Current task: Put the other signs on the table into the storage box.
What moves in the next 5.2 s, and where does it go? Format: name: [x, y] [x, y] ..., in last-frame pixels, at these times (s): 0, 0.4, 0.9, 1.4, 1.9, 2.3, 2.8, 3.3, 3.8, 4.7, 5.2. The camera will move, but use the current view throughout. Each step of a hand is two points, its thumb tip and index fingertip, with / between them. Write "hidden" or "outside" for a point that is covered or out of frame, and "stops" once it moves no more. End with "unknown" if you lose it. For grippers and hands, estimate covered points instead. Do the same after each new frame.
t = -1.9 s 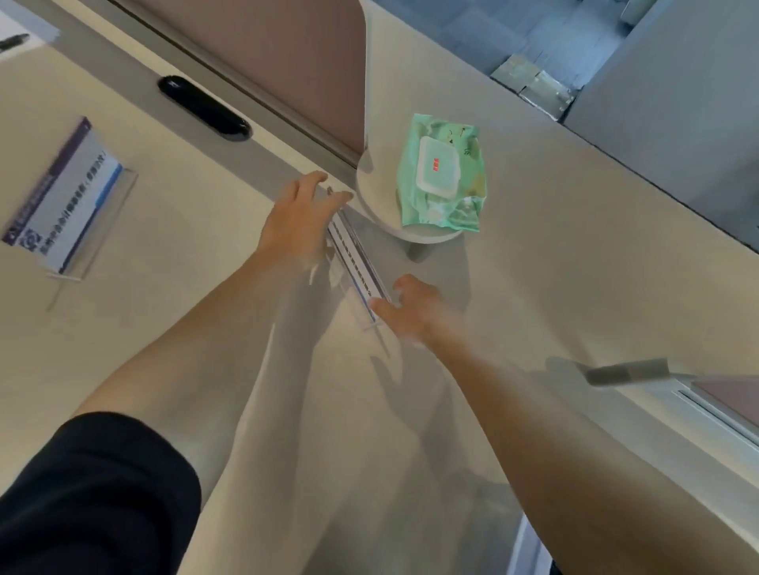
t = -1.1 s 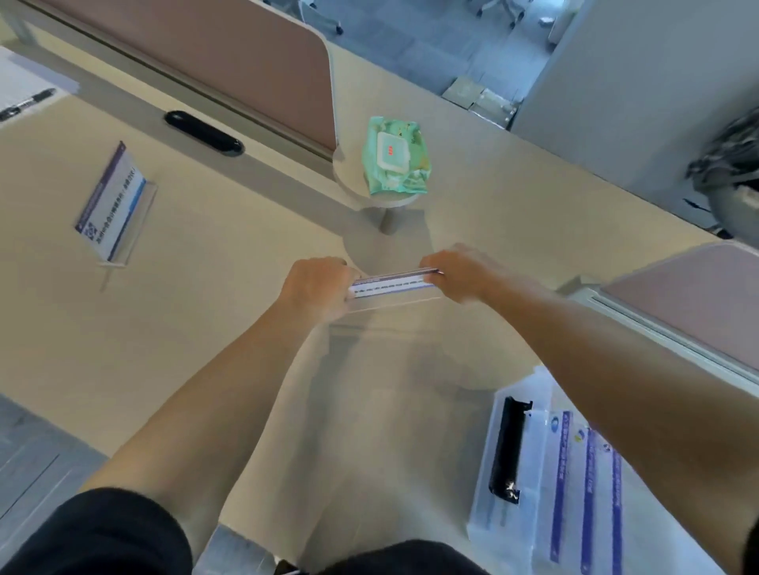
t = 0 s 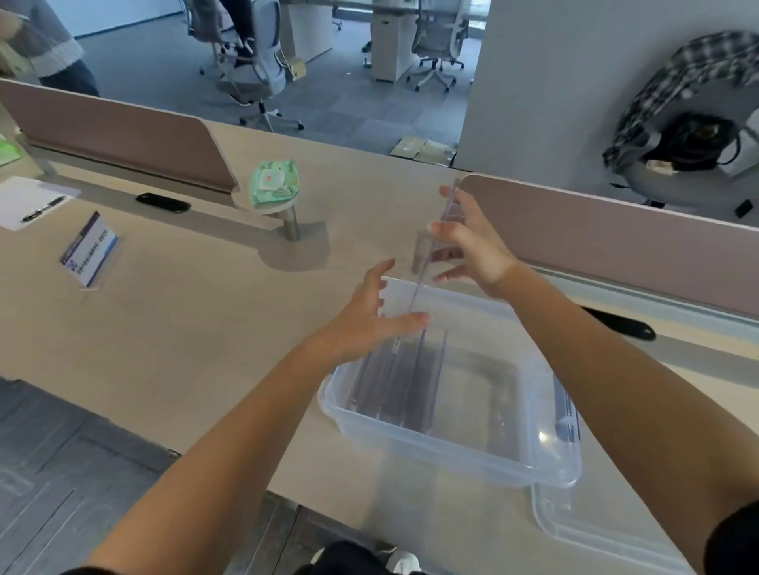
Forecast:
acrylic sign with purple-edged card: [429, 263] [436, 295] [473, 319] [489, 360] [462, 385] [466, 393] [474, 396] [471, 393] [465, 389] stops
left hand: [429, 316]/[399, 265] [450, 366]/[421, 294] [472, 410]/[472, 327] [417, 372]/[404, 342] [369, 350]/[357, 319] [367, 350]/[358, 317] stops
right hand: [423, 227]/[437, 194] [435, 238]/[442, 223] [490, 255]/[483, 256] [485, 312]/[482, 311] [455, 341]/[461, 339] [459, 349]/[467, 344] [482, 380]/[487, 369] [467, 375]/[469, 364] [458, 382]/[468, 360] [452, 396]/[464, 358] [453, 395]/[465, 356]

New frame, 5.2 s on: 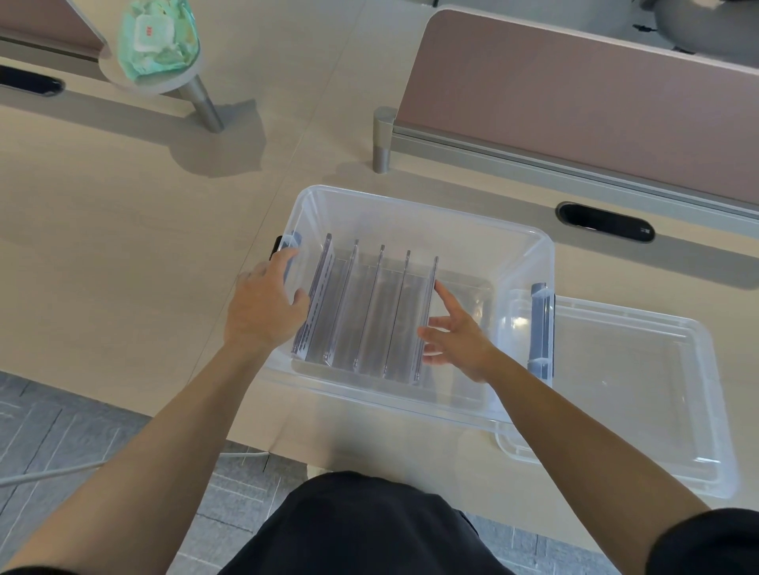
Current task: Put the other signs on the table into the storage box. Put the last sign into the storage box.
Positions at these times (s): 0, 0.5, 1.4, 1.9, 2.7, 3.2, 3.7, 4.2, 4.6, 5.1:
acrylic sign with purple-edged card: outside outside outside outside outside outside outside [127, 121] [258, 184] [440, 222]
left hand: [299, 288]/[293, 250] [294, 284]/[283, 253] outside outside outside outside outside outside/[36, 138] [77, 298]/[128, 201] [388, 334]/[396, 294]
right hand: [415, 331]/[431, 283] [416, 307]/[441, 281] outside outside outside outside outside outside [166, 44]/[215, 37] [389, 224]/[441, 162]

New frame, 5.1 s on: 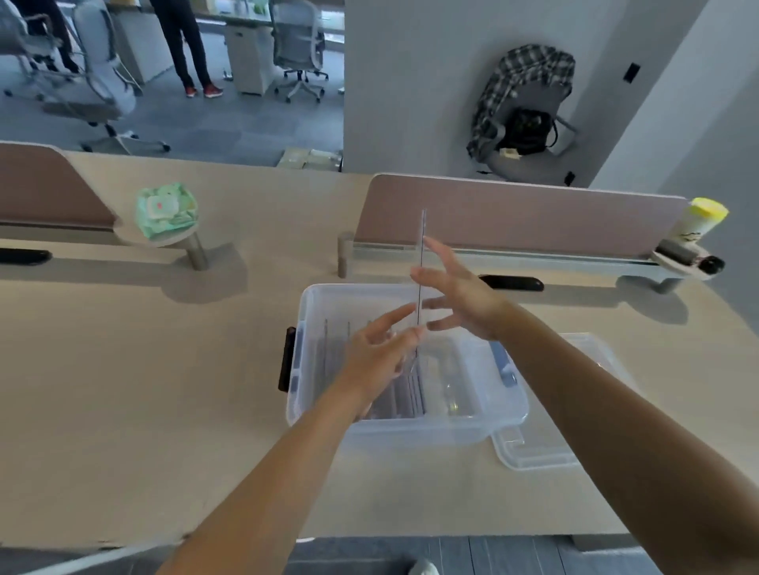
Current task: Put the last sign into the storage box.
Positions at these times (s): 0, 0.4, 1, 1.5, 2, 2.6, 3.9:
acrylic sign with purple-edged card: [421, 279] [467, 301] [469, 335] [443, 363] [447, 375] [446, 374] [435, 376]
left hand: [425, 327]/[421, 306] [473, 322]/[452, 309] [334, 340]/[327, 324] [327, 334]/[311, 307] stops
right hand: [407, 270]/[420, 240] [467, 281]/[467, 259] [462, 312]/[465, 294] [435, 345]/[436, 332] [438, 359]/[437, 340] [451, 376]/[438, 337] [438, 377]/[434, 334]

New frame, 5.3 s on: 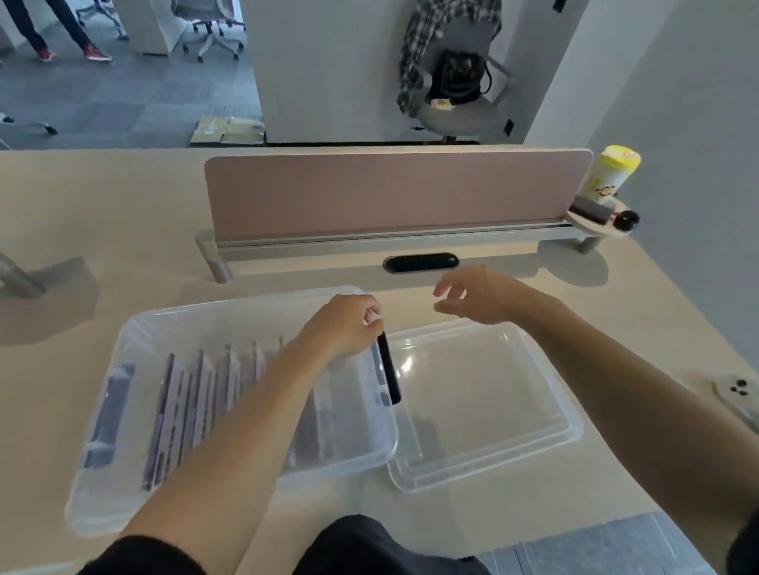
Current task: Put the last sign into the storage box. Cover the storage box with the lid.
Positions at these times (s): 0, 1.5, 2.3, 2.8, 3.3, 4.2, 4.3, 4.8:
clear plastic box lid: [474, 397] [497, 331] [547, 418] [569, 436] [563, 415] [599, 349] [604, 340] [431, 455]
left hand: [379, 318]/[382, 312] [457, 313]/[435, 280] [536, 391]/[522, 372] [480, 437]/[448, 415] [475, 419]/[442, 403] [500, 371]/[462, 338] [491, 359]/[449, 327] [219, 498]/[218, 530]
right hand: [433, 305]/[434, 297] [485, 292]/[480, 275] [589, 391]/[583, 375] [608, 490]/[605, 467] [620, 407]/[611, 387] [649, 317]/[636, 297] [655, 302]/[640, 281] [564, 352]/[560, 313]

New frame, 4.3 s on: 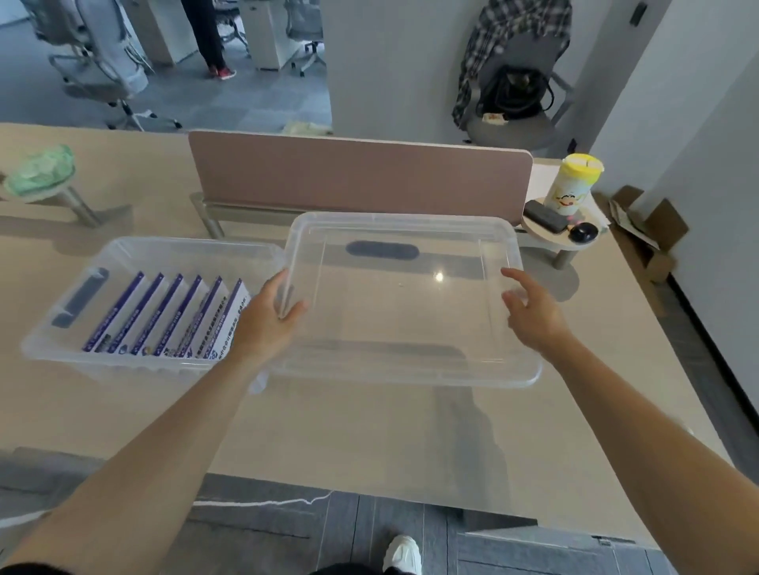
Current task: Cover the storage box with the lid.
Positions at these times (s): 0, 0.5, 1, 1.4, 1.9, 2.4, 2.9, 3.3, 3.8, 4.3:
clear plastic box lid: [403, 299] [192, 314] [106, 280] [147, 292] [168, 298] [168, 300] [169, 298] [179, 287] stops
left hand: [306, 298]/[286, 268] [50, 323]/[49, 347] outside [35, 287]/[50, 289] [61, 295]/[79, 293] [71, 295]/[68, 277] [158, 282]/[164, 255] [170, 276]/[175, 249] [105, 260]/[103, 280] [106, 266]/[90, 283]
right hand: [506, 289]/[498, 267] [334, 290]/[349, 261] [230, 265]/[238, 254] [241, 277]/[255, 269] [253, 293]/[271, 283] [256, 292]/[267, 287] [172, 285]/[193, 260] [176, 274]/[198, 253] [250, 267]/[298, 267] [255, 265]/[287, 289]

